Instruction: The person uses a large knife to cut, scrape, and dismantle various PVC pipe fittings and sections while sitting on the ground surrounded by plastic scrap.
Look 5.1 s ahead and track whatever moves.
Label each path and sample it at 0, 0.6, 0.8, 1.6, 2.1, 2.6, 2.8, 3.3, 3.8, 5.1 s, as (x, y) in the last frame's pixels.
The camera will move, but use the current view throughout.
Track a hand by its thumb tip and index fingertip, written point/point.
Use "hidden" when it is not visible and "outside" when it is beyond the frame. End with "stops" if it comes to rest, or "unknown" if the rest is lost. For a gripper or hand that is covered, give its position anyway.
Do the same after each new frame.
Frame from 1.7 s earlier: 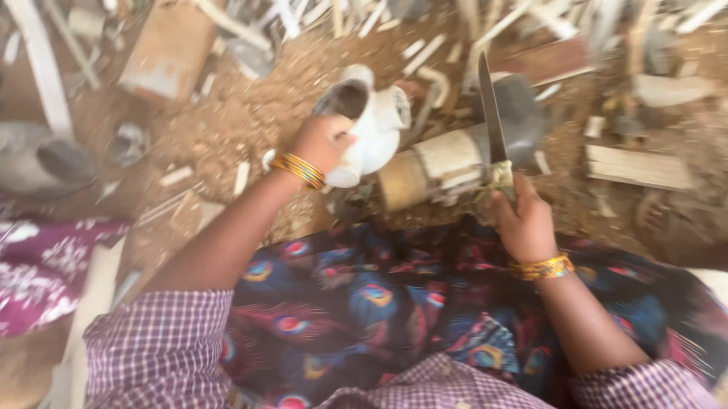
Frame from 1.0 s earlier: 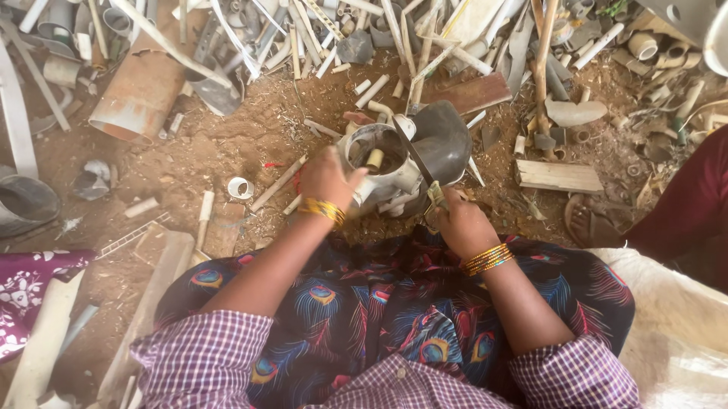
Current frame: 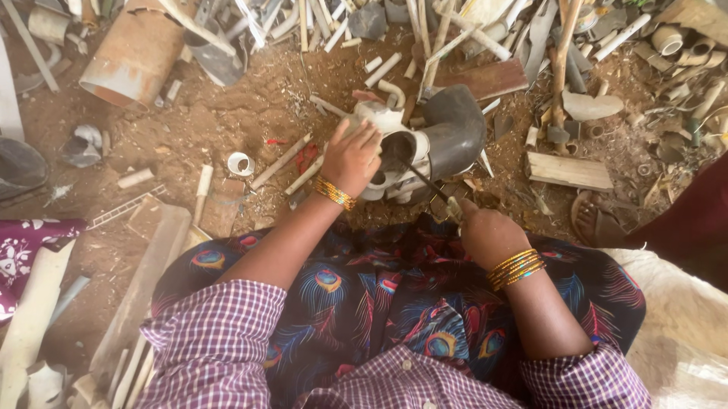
large knife with wrapped handle: (432, 187) (434, 204) (416, 205) (431, 193) (415, 203) hidden hidden hidden (435, 171) (432, 157)
white multi-outlet PVC trap fitting: (387, 145) (382, 148) (384, 148) (382, 145) (383, 144) (385, 145) (382, 141) (389, 133) (391, 149) (372, 142)
left hand: (379, 149)/(379, 132) (365, 140)/(368, 130) (370, 145)/(373, 135) (373, 148)/(374, 140) (373, 145)/(374, 136) (369, 146)/(354, 118) (368, 152)/(353, 129) (370, 124)/(362, 123) (365, 129)/(363, 128) (384, 144)/(380, 143)
right hand: (465, 222)/(464, 205) (453, 222)/(439, 198) (448, 223)/(432, 202) (449, 213)/(429, 195) (444, 219)/(424, 198) (449, 218)/(434, 198) (453, 224)/(439, 199) (435, 228)/(436, 183) (460, 196)/(455, 172) (446, 193)/(445, 167)

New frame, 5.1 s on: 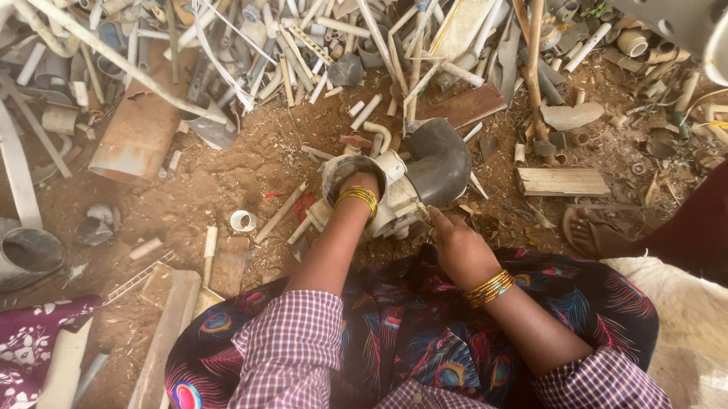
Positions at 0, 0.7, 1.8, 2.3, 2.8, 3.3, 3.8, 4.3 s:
large knife with wrapped handle: (417, 199) (417, 200) (409, 164) (407, 151) (433, 150) (444, 151) (438, 155) (436, 153)
white multi-outlet PVC trap fitting: (362, 187) (357, 185) (367, 223) (373, 218) (380, 207) (386, 194) (373, 177) (368, 168)
left hand: (373, 188)/(370, 187) (360, 181)/(358, 177) (377, 207)/(373, 199) (365, 206)/(367, 197) (229, 293)/(226, 289) (350, 201)/(330, 218) (358, 179)/(341, 184) (359, 197)/(362, 205)
right hand: (436, 231)/(432, 206) (437, 233)/(432, 207) (409, 206)/(417, 190) (403, 193)/(406, 173) (420, 182)/(426, 168) (427, 183)/(434, 174) (428, 184)/(431, 175) (426, 191)/(432, 178)

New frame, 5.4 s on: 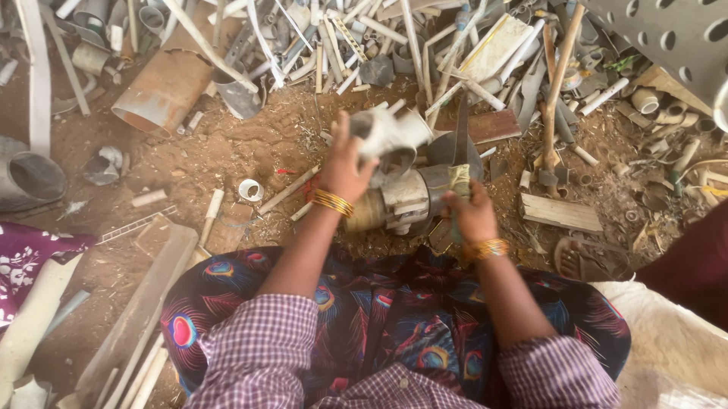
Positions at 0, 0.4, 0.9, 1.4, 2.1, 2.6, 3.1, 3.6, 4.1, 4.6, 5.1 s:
large knife with wrapped handle: (461, 156) (446, 221) (422, 207) (401, 218) (425, 211) (425, 212) (417, 226) (412, 227) (409, 236) (411, 232) (427, 212)
white multi-outlet PVC trap fitting: (384, 141) (379, 172) (392, 174) stops
left hand: (373, 158)/(359, 155) (369, 164)/(357, 154) (392, 173)/(378, 150) (392, 177)/(379, 155) (386, 176)/(377, 149) (387, 182)/(384, 155) (390, 180)/(387, 153) stops
right hand: (448, 192)/(451, 185) (459, 237)/(459, 221) (427, 222)/(422, 217) (428, 227)/(418, 219) (435, 230)/(429, 218) (430, 239)/(429, 225) (424, 251)/(427, 243) (421, 256)/(427, 247) (422, 256)/(423, 243) (425, 252)/(426, 239) (434, 241)/(439, 233)

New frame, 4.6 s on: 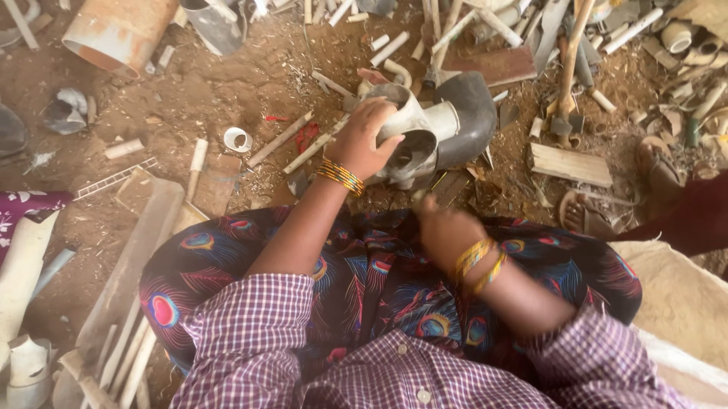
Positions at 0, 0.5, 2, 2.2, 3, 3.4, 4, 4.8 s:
large knife with wrapped handle: (419, 191) (437, 169) (407, 174) (401, 177) (397, 175) (397, 179) (413, 176) (402, 180)
white multi-outlet PVC trap fitting: (406, 133) (404, 128) (404, 125) (397, 125) (392, 126) (391, 132) (404, 132) (395, 132)
left hand: (399, 136)/(393, 104) (401, 136)/(394, 105) (383, 121)/(388, 109) (375, 114)/(378, 105) (366, 115)/(368, 105) (369, 114)/(370, 109) (388, 123)/(385, 123) (379, 117)/(377, 114)
right hand: (434, 213)/(435, 198) (444, 201)/(449, 192) (428, 203)/(419, 166) (426, 209)/(413, 180) (421, 225)/(411, 186) (432, 220)/(419, 184) (446, 203)/(421, 179) (437, 212)/(417, 189)

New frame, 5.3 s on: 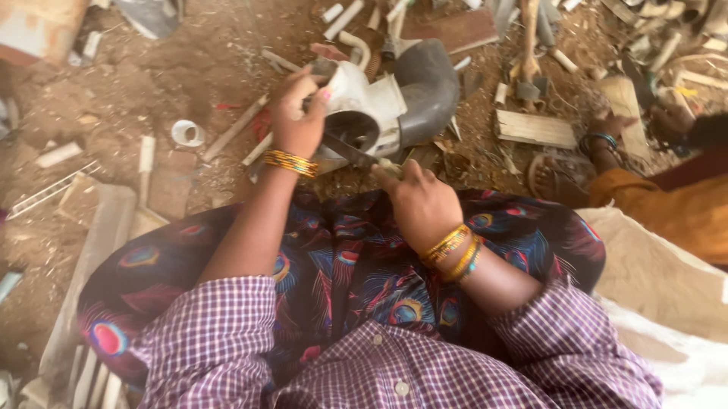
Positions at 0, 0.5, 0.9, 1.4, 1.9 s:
large knife with wrapped handle: (364, 159) (366, 170) (368, 166) (364, 167) (396, 169)
right hand: (405, 198)/(379, 169) (404, 204)/(383, 174) (406, 206)/(384, 175) (407, 205)/(382, 174) (426, 196)/(401, 169)

